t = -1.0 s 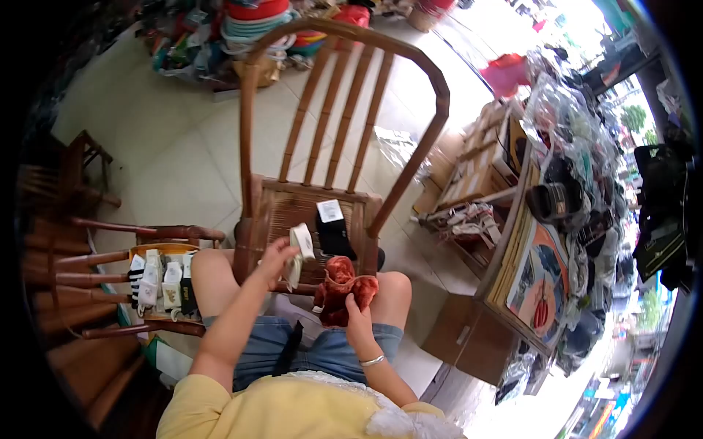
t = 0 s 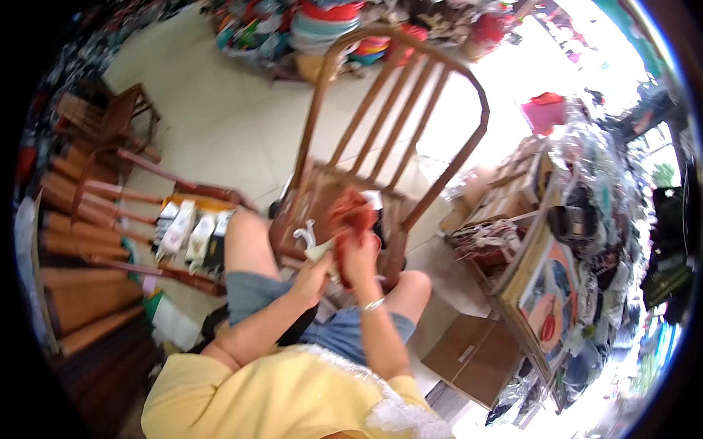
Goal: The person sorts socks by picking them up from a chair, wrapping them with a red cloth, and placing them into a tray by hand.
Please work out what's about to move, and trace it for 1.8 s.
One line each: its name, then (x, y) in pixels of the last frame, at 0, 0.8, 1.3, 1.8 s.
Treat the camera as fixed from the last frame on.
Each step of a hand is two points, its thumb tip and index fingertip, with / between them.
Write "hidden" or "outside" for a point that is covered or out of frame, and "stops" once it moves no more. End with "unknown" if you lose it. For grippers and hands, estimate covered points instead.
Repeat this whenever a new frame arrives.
red cloth: (353, 219) (309, 229) (344, 226) (326, 227)
cream socks with white label: (320, 251) (313, 249) (309, 248) (293, 235)
left hand: (331, 253)/(338, 243) (323, 258)/(324, 238) (295, 236)/(312, 234) (277, 228)/(300, 221)
right hand: (355, 231)/(349, 231) (313, 248)/(311, 231) (333, 240)/(338, 225) (323, 247)/(327, 233)

